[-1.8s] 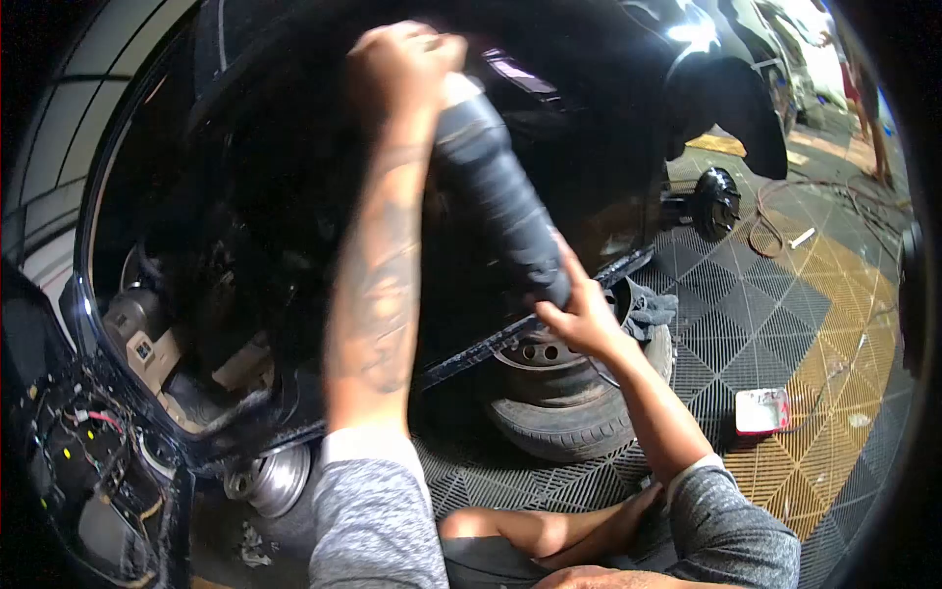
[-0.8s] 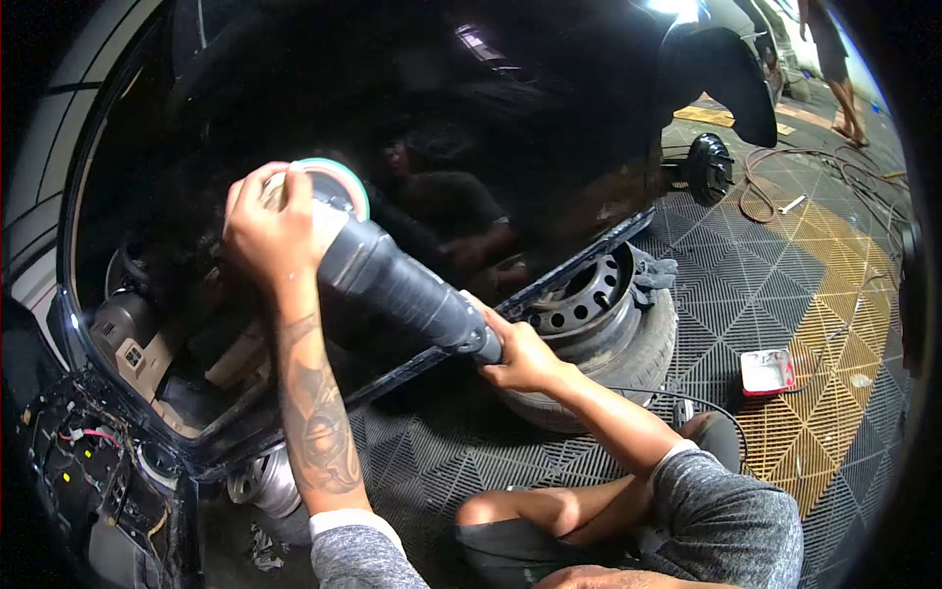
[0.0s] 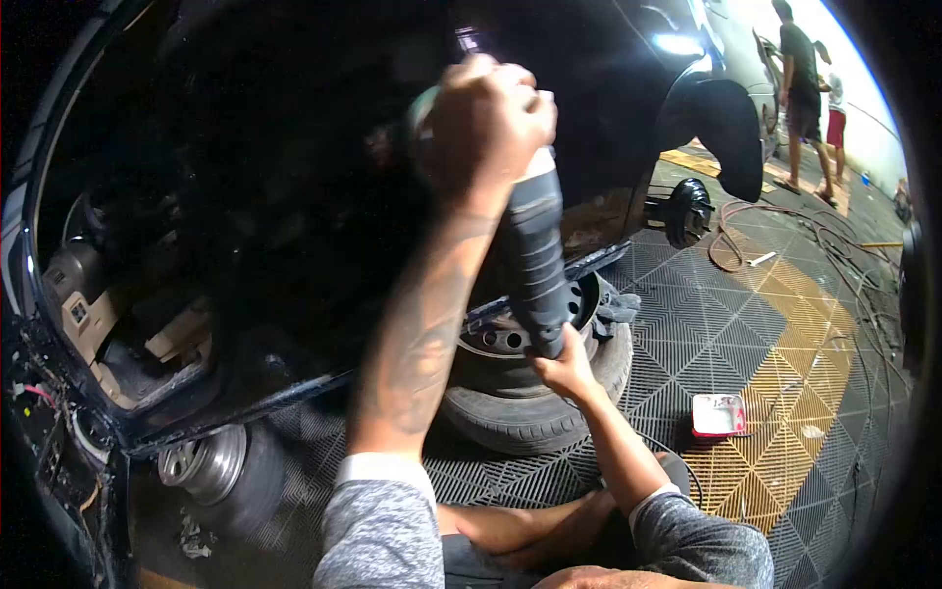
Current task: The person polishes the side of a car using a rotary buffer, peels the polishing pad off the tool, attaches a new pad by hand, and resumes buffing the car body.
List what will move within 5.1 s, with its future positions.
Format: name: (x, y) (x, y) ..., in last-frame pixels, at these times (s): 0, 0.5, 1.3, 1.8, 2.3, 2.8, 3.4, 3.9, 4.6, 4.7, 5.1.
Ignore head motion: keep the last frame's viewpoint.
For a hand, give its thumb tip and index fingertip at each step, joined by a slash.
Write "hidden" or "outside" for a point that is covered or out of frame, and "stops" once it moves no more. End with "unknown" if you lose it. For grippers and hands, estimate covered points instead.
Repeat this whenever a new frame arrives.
black rotary buffer: (530, 221) (335, 334) (595, 295) (524, 365) (634, 526) (757, 527) (766, 539) (760, 568) stops
green polishing pad: (424, 115) (294, 230) (522, 211) (460, 275) (668, 419) (800, 462) (795, 498) stops
left hand: (543, 97)/(525, 87) (261, 242)/(247, 236) (621, 202)/(611, 191) (429, 272)/(417, 267) (620, 469)/(614, 440) outside/(445, 582) unknown
right hand: (533, 356)/(534, 324) (430, 412)/(420, 373) (559, 376)/(572, 376) (588, 440)/(590, 370) (634, 581)/(601, 553) (739, 550)/(752, 544) (748, 570)/(771, 566) unknown

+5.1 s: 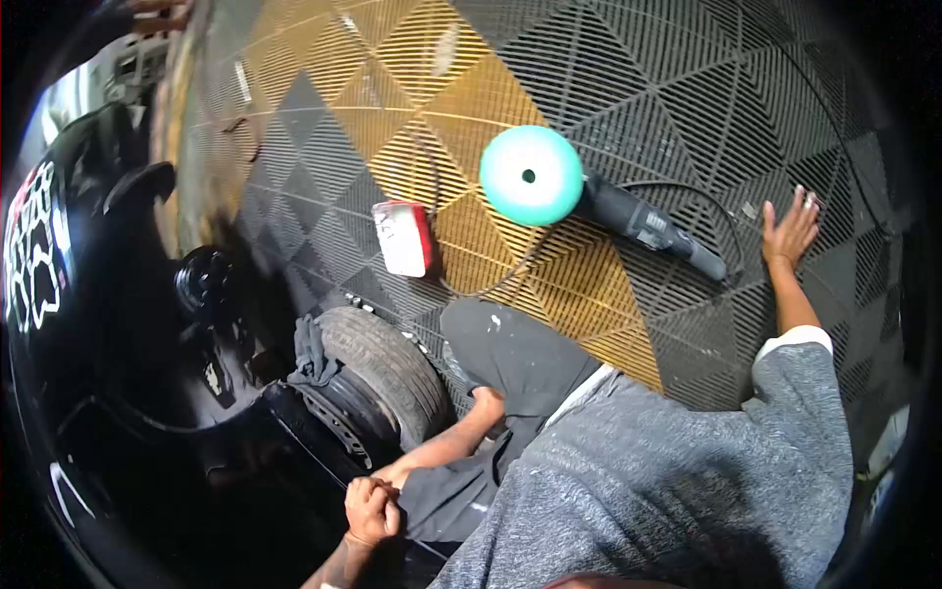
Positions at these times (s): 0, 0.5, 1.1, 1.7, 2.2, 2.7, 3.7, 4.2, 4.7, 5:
black rotary buffer: (626, 216) (626, 216) (626, 216) (532, 469) hidden hidden hidden hidden hidden hidden
green polishing pad: (530, 175) (530, 175) (530, 175) (428, 474) hidden hidden hidden hidden hidden hidden
left hand: (393, 501)/(394, 492) (392, 524)/(394, 495) (394, 540)/(401, 526) (438, 566)/(442, 545) unknown
right hand: (769, 200)/(802, 186) (763, 202)/(798, 184) (644, 244)/(653, 185) (603, 522)/(600, 505) unknown

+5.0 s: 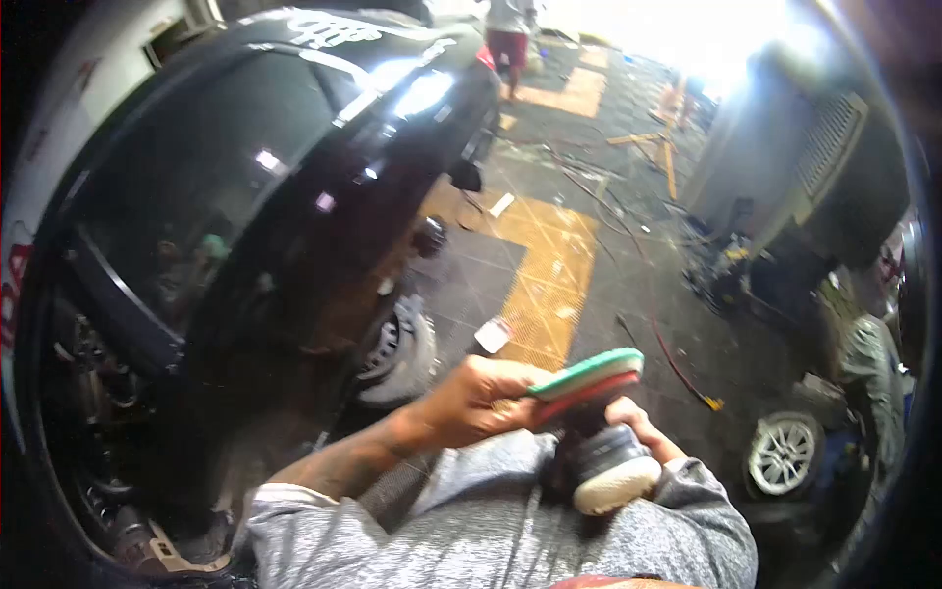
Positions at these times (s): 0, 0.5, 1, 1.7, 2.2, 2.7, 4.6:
black rotary buffer: hidden (598, 418) (597, 415) (604, 366) (502, 258) (459, 205) (555, 230)
green polishing pad: (586, 371) (590, 349) (592, 323) (351, 224) (105, 61) (101, 113) (101, 113)
yellow polishing pad: hidden hidden hidden hidden hidden (199, 37) (437, 228)
left hand: (534, 404)/(559, 385) (559, 386)/(575, 379) (564, 337)/(569, 349) (306, 218)/(321, 228) (93, 80)/(91, 75) (196, 37)/(191, 30) (427, 237)/(419, 228)

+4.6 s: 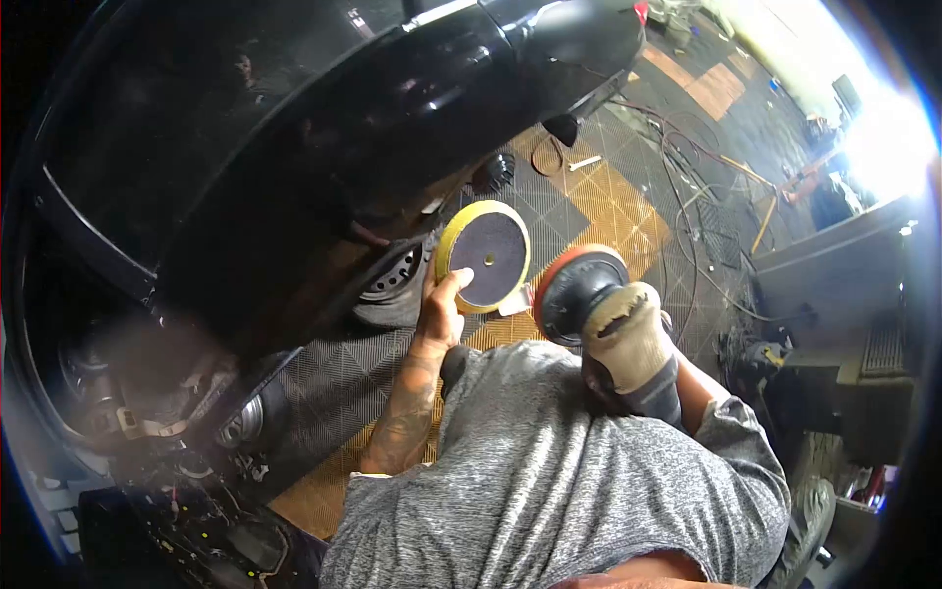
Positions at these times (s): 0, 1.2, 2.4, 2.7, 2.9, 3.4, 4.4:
black rotary buffer: (626, 346) (602, 355) (580, 395) (565, 324) (490, 254) (418, 159) (396, 171)
yellow polishing pad: (484, 256) (541, 279) (528, 323) (493, 245) (408, 202) (370, 116) (345, 133)
left hand: (464, 270)/(461, 240) (489, 309)/(521, 286) (491, 310)/(580, 306) (528, 370)/(558, 331) (538, 319)/(536, 267) (426, 199)/(441, 167) (404, 198)/(412, 168)
right hand: (632, 323)/(602, 310) (626, 316)/(571, 324) (641, 427)/(585, 363) (598, 387)/(570, 327) (555, 336)/(528, 293) (438, 264)/(453, 248) (422, 248)/(430, 240)

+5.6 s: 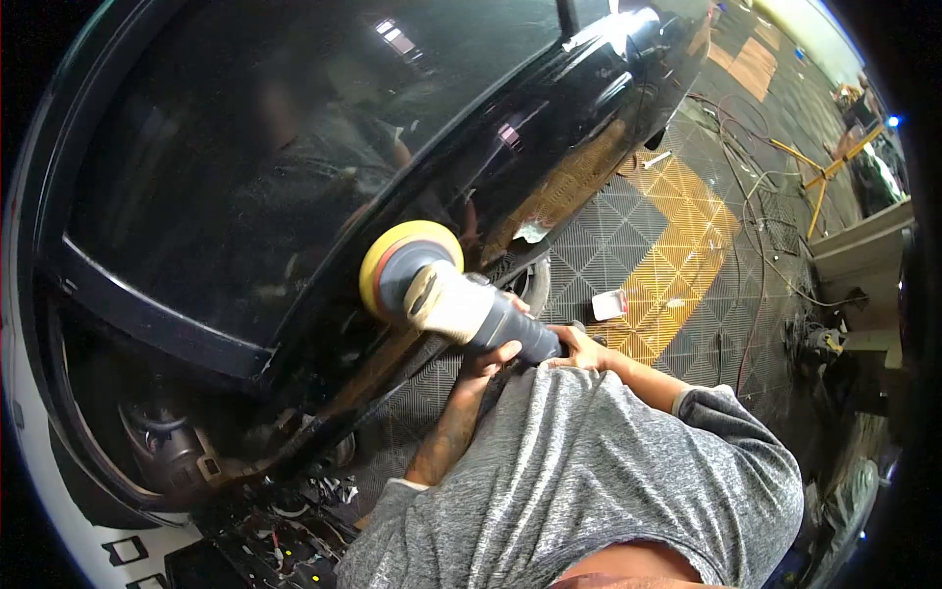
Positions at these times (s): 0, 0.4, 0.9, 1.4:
black rotary buffer: (471, 312) (532, 239) (431, 344) (508, 276)
yellow polishing pad: (406, 265) (466, 193) (366, 306) (441, 237)
left hand: (518, 346)/(511, 296) (553, 303)/(549, 255) (480, 372)/(471, 320) (517, 353)/(517, 298)
right hand: (542, 369)/(535, 335) (546, 335)/(551, 330) (519, 375)/(514, 350) (517, 372)/(523, 357)

